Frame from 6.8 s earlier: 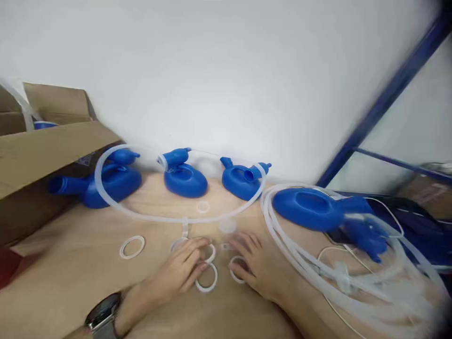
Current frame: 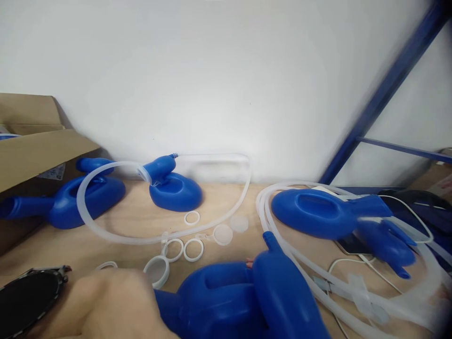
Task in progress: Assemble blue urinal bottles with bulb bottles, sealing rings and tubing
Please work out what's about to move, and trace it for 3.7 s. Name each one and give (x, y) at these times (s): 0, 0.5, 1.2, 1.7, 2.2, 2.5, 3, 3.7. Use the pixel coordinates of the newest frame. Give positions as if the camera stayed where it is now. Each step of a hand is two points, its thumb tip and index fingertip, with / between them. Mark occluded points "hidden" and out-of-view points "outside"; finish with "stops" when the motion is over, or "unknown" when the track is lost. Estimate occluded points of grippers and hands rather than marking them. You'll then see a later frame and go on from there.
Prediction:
blue bulb bottle with handle: hidden hidden (288, 311) (286, 320) (288, 327) (283, 325) outside (235, 246)
white sealing ring: (106, 267) (106, 267) (106, 270) (107, 272) (115, 273) (131, 265) outside (167, 241)
white sealing ring: hidden hidden (163, 268) (168, 249) (171, 244) (167, 246) (167, 237) (158, 242)

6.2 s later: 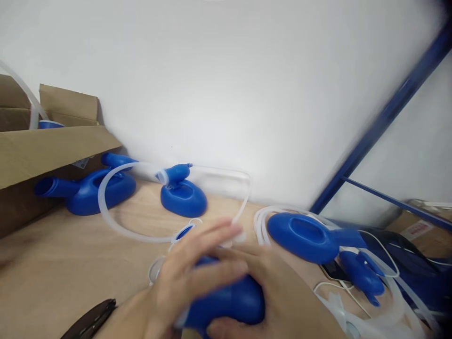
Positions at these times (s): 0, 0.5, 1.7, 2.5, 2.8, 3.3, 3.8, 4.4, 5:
blue bulb bottle with handle: hidden (240, 226) (248, 234) (235, 234) (248, 234) (243, 252) (210, 249) (217, 253) (223, 281)
white sealing ring: hidden (213, 220) (224, 229) (211, 226) (222, 219) hidden hidden hidden (178, 282)
translucent cap with strap: (157, 270) (157, 270) hidden (187, 216) (209, 225) (214, 217) (188, 218) (197, 236) (198, 230)

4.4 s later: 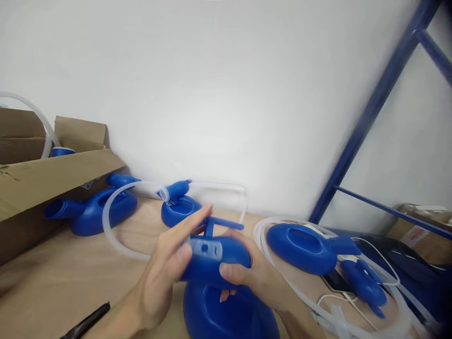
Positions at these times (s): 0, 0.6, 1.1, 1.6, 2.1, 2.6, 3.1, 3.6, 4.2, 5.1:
blue bulb bottle with handle: (215, 261) (217, 284) (200, 270) (204, 260) (207, 259) (214, 256) (207, 265) (215, 254) (212, 253) (153, 226)
white sealing ring: hidden (182, 291) hidden hidden hidden (183, 255) (175, 265) hidden hidden (143, 208)
translucent cap with strap: (198, 247) (195, 241) (193, 237) (174, 243) (172, 244) (178, 255) (171, 265) (181, 249) (185, 241) (141, 206)
right hand: (215, 267)/(210, 241) (217, 281)/(213, 257) (203, 286)/(214, 241) (201, 272)/(212, 232) (204, 270)/(217, 237) (209, 266)/(215, 230) (205, 276)/(207, 236) (210, 257)/(218, 233) (210, 254)/(213, 228) (230, 308)/(212, 257)

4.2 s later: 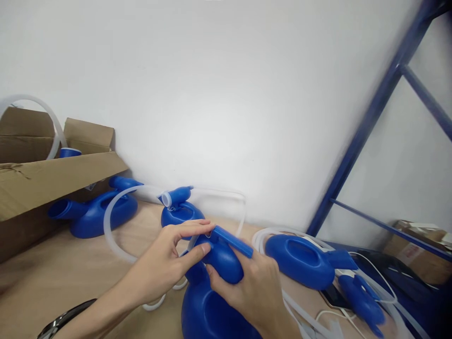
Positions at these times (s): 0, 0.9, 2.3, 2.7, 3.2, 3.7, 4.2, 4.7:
blue urinal bottle: (212, 311) (228, 319) (235, 320) (235, 320) (235, 320) (235, 320) (241, 306) (245, 307)
blue bulb bottle with handle: (222, 257) (165, 229) (107, 278) stops
white sealing ring: hidden (150, 212) (132, 253) stops
translucent cap with strap: (191, 247) (149, 210) (133, 253) stops
translucent corrugated tube with cap: hidden hidden outside (300, 241) (242, 254) (218, 260) (200, 252) (198, 264)
left hand: (210, 242)/(209, 227) (169, 221)/(163, 203) (171, 241)/(174, 224) (196, 251)/(203, 231) (204, 268)/(225, 229) (207, 276)/(232, 239) (195, 243)/(207, 230) (185, 323)/(215, 257)
right hand: (213, 261)/(217, 235) (229, 319)/(213, 265) (319, 296)/(314, 286) (304, 211)/(288, 218) (223, 274)/(232, 224) (234, 249)/(224, 218) (237, 286)/(236, 271) (236, 293)/(237, 276)

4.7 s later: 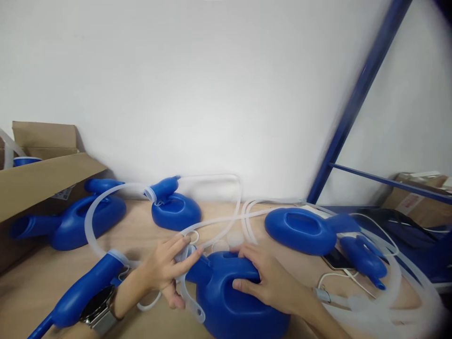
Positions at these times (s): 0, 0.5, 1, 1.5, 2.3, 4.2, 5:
blue urinal bottle: (239, 298) (241, 297) (241, 299) (247, 313) (264, 321) (280, 309) (265, 327)
translucent corrugated tube with cap: (186, 259) (184, 267) (187, 263) (191, 255) (199, 264) (235, 295) (207, 310)
left hand: (175, 325)/(204, 250) (162, 320)/(191, 293) (182, 286)/(211, 255) (189, 260)/(204, 240) (207, 278)/(207, 253) unknown
right hand: (230, 282)/(232, 262) (228, 287)/(239, 275) (228, 283)/(236, 273) (228, 275)/(235, 277) (226, 284)/(236, 292) (262, 291)/(272, 279) (248, 319)/outside

